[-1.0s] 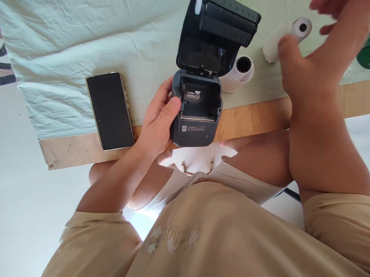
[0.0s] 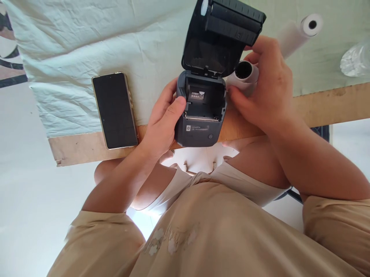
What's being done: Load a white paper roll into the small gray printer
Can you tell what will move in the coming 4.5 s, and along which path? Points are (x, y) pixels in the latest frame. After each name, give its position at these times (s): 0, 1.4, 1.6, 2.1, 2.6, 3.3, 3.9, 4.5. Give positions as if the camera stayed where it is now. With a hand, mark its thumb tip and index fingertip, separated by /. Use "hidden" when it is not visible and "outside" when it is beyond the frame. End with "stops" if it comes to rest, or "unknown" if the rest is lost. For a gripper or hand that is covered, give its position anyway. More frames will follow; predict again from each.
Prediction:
white paper roll with wide black core: (240, 78) (205, 95) (204, 104) (204, 113) (201, 131) (198, 135) (200, 129) (197, 130)
left hand: (183, 88)/(190, 80) (178, 90)/(189, 79) (171, 91)/(188, 81) (197, 125)/(189, 78) (195, 126)/(186, 81) (191, 115)/(191, 84) (160, 81)/(186, 70) (166, 82)/(191, 85)
right hand: (235, 92)/(236, 53) (216, 102)/(211, 105) (217, 108)/(210, 115) (200, 142)/(199, 121) (210, 116)/(209, 96) (204, 126)/(201, 78) (203, 115)/(205, 58) (202, 127)/(209, 63)

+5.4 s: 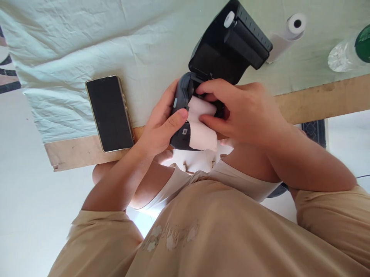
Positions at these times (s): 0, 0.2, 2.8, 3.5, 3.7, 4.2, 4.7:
small gray printer: (196, 104) (197, 105) (188, 96) (186, 99) (188, 98) (191, 97) (188, 102)
white paper roll with narrow core: (286, 37) (286, 37) (201, 93) (190, 100) (188, 103) (192, 109) (191, 130)
white paper roll with wide black core: (202, 115) (203, 113) (239, 60) stops
right hand: (204, 116)/(195, 96) (205, 117)/(196, 101) (197, 103)/(192, 86) (198, 112)/(196, 120) (189, 130)/(191, 130) (216, 84)/(209, 63) (193, 114)/(192, 68)

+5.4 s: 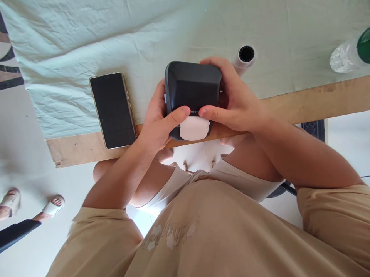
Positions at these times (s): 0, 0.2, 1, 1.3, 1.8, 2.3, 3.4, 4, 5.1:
small gray printer: (193, 100) (192, 100) (195, 101) (198, 97) (201, 103) (201, 102) (188, 90) (197, 92) (194, 96)
white paper roll with narrow core: (194, 128) (195, 127) (191, 129) (196, 121) (204, 108) (207, 109) (288, 33) (289, 38) (289, 38)
white paper roll with wide black core: (244, 59) (244, 59) (244, 59) (244, 59) (244, 59) (244, 59) (244, 59) (237, 60) (204, 82)
left hand: (189, 98)/(185, 84) (187, 90)/(184, 84) (155, 75)/(178, 91) (161, 74)/(186, 84) (181, 92)/(198, 86) (187, 90)/(199, 86) (149, 72)/(179, 83) (175, 79)/(187, 83) (184, 90)/(184, 79)
right hand: (195, 115)/(194, 68) (194, 114)/(194, 68) (194, 126)/(193, 63) (202, 110)/(217, 59) (215, 93)/(213, 93) (209, 115)/(203, 92) (274, 50)/(295, 17) (226, 80)/(226, 49) (208, 93)/(220, 93)

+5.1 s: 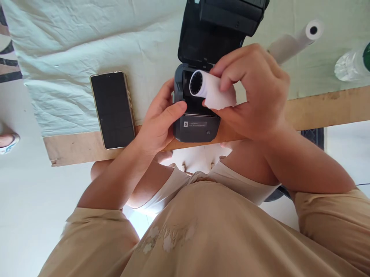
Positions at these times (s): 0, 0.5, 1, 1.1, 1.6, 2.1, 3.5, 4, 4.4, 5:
small gray printer: (198, 100) (199, 102) (200, 100) (200, 101) (198, 105) (198, 104) (198, 103) (199, 103) (200, 103) (208, 107)
white paper roll with wide black core: (210, 88) (204, 104) (202, 109) (202, 110) (199, 133) (200, 132) (200, 129) (198, 131) (199, 130) (208, 114)
left hand: (189, 94)/(188, 82) (189, 94)/(191, 84) (200, 117)/(190, 86) (200, 121)/(190, 87) (199, 116)/(188, 84) (192, 119)/(187, 85) (167, 89)/(187, 88) (173, 91)/(183, 86) (170, 89)/(183, 88) (188, 101)/(201, 85)
right hand: (213, 97)/(226, 99) (212, 109)/(213, 116) unknown

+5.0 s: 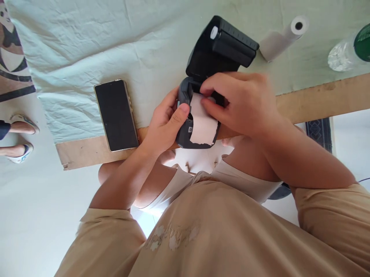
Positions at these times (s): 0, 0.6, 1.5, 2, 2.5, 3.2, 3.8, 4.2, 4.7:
small gray printer: (201, 106) (193, 99) (193, 100) (193, 99) (194, 99) (193, 101) (197, 99) (196, 105) (194, 109)
white paper roll with narrow core: (283, 38) (283, 38) (283, 38) (289, 25) (245, 64) (193, 109) (198, 113) (199, 129) (194, 137)
white paper roll with wide black core: (203, 112) (242, 63) (236, 64) stops
left hand: (181, 102)/(194, 85) (175, 94)/(177, 79) (174, 89)/(178, 80) (173, 89)/(176, 79) (176, 91)/(178, 80) (186, 104)/(180, 82) (196, 130)/(184, 83) (196, 133)/(184, 82) (186, 109)/(182, 90)
right hand: (203, 99)/(205, 97) (237, 69)/(231, 62) (280, 28)/outside (279, 45)/outside unknown

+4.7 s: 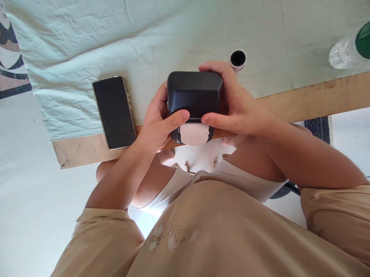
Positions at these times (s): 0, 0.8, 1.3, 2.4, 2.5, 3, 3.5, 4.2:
small gray printer: (194, 105) (189, 100) (194, 92) (188, 93) stops
white paper roll with narrow core: (194, 133) (187, 128) (195, 103) (315, 17) (309, 24) (280, 51) stops
white paper roll with wide black core: (236, 61) (236, 61) (236, 61) (236, 61) (236, 61) (236, 61) (233, 54) (216, 79)
left hand: (187, 105)/(183, 87) (154, 75)/(182, 87) (175, 88)/(185, 82) (164, 78)/(182, 84) (162, 79)/(181, 83) (170, 81)/(182, 82) stops
right hand: (199, 120)/(195, 73) (194, 120)/(187, 65) (232, 72)/(237, 64) (289, 35)/(296, 21) (277, 46)/(297, 24) (251, 69)/(258, 26) (226, 75)/(237, 19) (220, 94)/(208, 63)

